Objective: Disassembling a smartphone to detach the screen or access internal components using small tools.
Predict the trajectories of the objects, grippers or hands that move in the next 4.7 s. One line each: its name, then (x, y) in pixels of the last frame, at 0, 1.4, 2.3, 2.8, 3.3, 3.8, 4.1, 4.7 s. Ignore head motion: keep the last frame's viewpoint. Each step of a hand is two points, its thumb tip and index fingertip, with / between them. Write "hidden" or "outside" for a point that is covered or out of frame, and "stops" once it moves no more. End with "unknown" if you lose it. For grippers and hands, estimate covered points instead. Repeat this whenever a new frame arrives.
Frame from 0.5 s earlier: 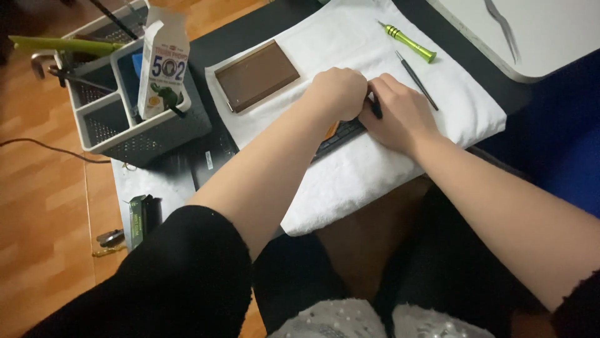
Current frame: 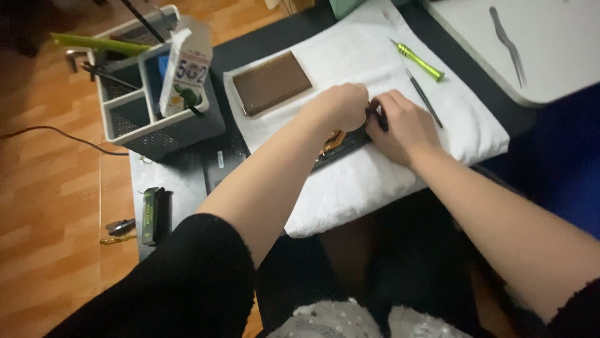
left hand: (357, 104)/(357, 109) (250, 114)/(240, 108) (323, 127)/(323, 123) (312, 138)/(320, 120) (315, 136)/(322, 120) (319, 135)/(323, 123) stops
right hand: (370, 119)/(374, 109) (382, 107)/(387, 102) (369, 105)/(380, 115) (364, 100)/(387, 120) (366, 100)/(394, 121) (356, 105)/(389, 125) (364, 103)/(388, 122) (358, 104)/(377, 117)

